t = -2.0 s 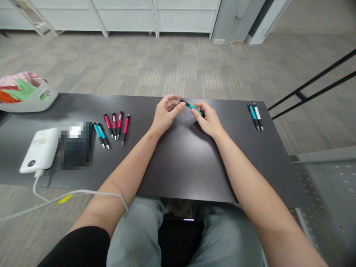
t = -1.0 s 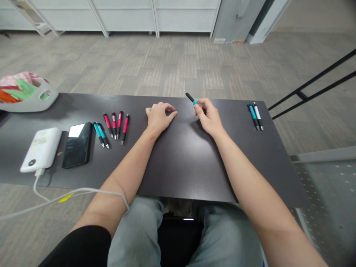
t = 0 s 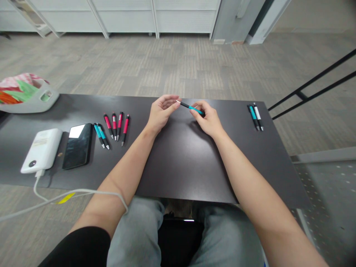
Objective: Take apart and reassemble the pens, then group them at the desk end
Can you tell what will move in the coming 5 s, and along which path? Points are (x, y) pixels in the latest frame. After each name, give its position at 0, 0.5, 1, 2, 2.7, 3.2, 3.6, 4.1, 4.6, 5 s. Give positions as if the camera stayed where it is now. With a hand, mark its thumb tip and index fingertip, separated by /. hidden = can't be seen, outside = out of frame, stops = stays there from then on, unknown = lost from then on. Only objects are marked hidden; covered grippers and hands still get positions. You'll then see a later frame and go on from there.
teal click pen: (192, 108) (192, 109) (192, 110) (191, 110) (191, 111) (191, 110) (191, 110) (190, 109) (203, 102) (206, 106)
left hand: (185, 102)/(178, 99) (184, 99)/(177, 101) (186, 100)/(180, 102) (185, 99)/(179, 103) (184, 98)/(178, 102) (185, 98)/(178, 102) (185, 99)/(179, 104) (187, 98)/(179, 103) (195, 109)/(184, 107) (186, 98)/(180, 105)
right hand: (186, 110)/(191, 110) (186, 109)/(190, 111) (185, 112)/(190, 112) (184, 112)/(189, 115) (184, 114)/(189, 114) (184, 113)/(189, 114) (185, 111)/(190, 116) (185, 111)/(190, 115) (201, 92)/(207, 87) (207, 89)/(212, 85)

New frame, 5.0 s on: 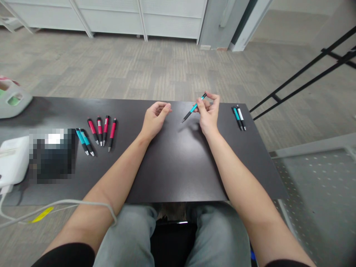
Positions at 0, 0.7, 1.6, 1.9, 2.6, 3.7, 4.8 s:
teal click pen: (194, 108) (188, 102) (233, 113) (233, 113) stops
left hand: (174, 101)/(169, 108) (187, 119)/(181, 116) (177, 115)/(177, 115) stops
right hand: (194, 92)/(198, 88) (179, 105)/(183, 101) (236, 119)/(235, 117) (235, 120)/(234, 118) (236, 119)/(236, 118) (235, 119)/(234, 118) (240, 114)/(239, 115)

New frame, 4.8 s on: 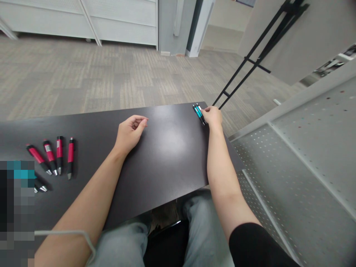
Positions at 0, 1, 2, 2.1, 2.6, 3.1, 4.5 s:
teal click pen (barrel): hidden hidden (10, 183) (9, 184) (12, 184) (13, 182) (152, 119)
left hand: (147, 120)/(147, 121) (58, 145)/(49, 137) (45, 169)/(28, 155) (45, 169)/(29, 154) (43, 168)/(27, 157) (36, 170)/(20, 161) (138, 105)/(144, 106)
right hand: (202, 110)/(202, 112) (155, 122)/(156, 123) (154, 123)/(153, 122) (154, 123)/(153, 122) (153, 123)/(154, 124) (153, 123)/(155, 124) (145, 110)/(151, 121)

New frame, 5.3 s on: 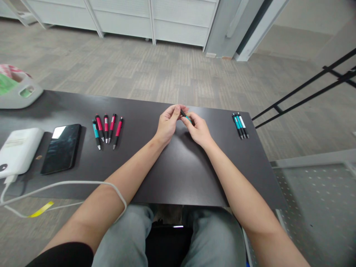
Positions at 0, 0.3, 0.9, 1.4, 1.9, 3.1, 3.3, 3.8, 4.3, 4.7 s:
teal click pen (barrel): (188, 118) (185, 117) (188, 118) (193, 115) (196, 116) (186, 117) (183, 114) (186, 117) stops
black pen grip section: (183, 113) (182, 113) (183, 113) (188, 109) (190, 110) (178, 107) (177, 106) (178, 107) (178, 110) (179, 111)
left hand: (182, 100)/(184, 109) (182, 102)/(182, 108) (183, 101)/(182, 107) (177, 103)/(175, 104) (175, 122)/(175, 120) (185, 101)/(181, 107) (184, 100)/(179, 107) (185, 101)/(177, 108) stops
right hand: (177, 117)/(181, 121) (180, 114)/(183, 122) (177, 115)/(184, 118) (184, 113)/(190, 114) (187, 113)/(192, 116) (177, 113)/(177, 119) (178, 113)/(176, 117) (178, 112)/(181, 116) (179, 113)/(181, 118) (178, 114)/(182, 121)

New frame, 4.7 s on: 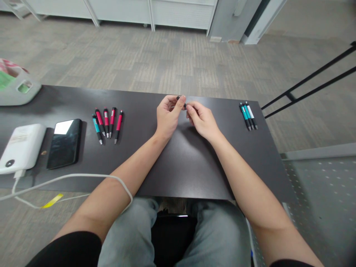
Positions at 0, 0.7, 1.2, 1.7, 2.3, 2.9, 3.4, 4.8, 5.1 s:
teal click pen (barrel): (187, 108) (190, 109) (192, 113) (196, 111) (197, 110) (200, 109) (204, 109) (201, 109) (201, 111)
black pen grip section: (181, 102) (180, 102) (178, 101) (175, 98) (178, 97) (182, 99) (182, 99) (182, 111) (183, 113)
left hand: (190, 91)/(179, 101) (189, 90)/(178, 101) (186, 86)/(177, 99) (175, 82)/(170, 93) (185, 88)/(176, 96) (193, 97)/(185, 100) (194, 97)/(187, 102) (183, 119)/(185, 108) (188, 113)/(186, 104)
right hand: (180, 105)/(184, 112) (177, 109)/(186, 111) (179, 109)/(185, 110) (181, 107)/(186, 111) (180, 106)/(187, 109) (180, 106)/(188, 103) (183, 106)/(189, 108) (191, 106)/(192, 107) (188, 106)/(188, 108)

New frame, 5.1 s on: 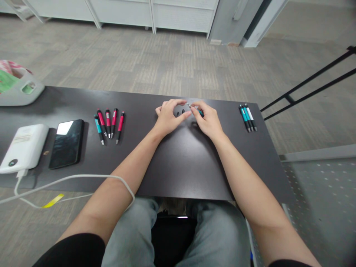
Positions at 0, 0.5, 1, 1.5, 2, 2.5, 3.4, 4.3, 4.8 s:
small pen spring: (189, 105) (189, 109) (189, 111) (189, 114) stops
thin white ink refill: hidden (193, 104) (198, 100) (196, 100) (191, 104) (181, 99) (193, 112) (193, 115) (192, 115)
left hand: (189, 115)/(187, 106) (185, 97)/(178, 100) (189, 117)/(190, 113) (187, 117)/(191, 111) (190, 102)/(188, 104) (175, 84)/(169, 95) (189, 118)/(192, 118) (196, 126)/(198, 124) (186, 118)/(189, 115)
right hand: (188, 108)/(189, 109) (190, 104)/(192, 109) (194, 99)/(196, 106) (194, 99)/(194, 106) (188, 105)/(187, 108) (191, 104)/(191, 108) (196, 117)/(199, 119) (203, 112)/(203, 108) (203, 113)/(202, 109)

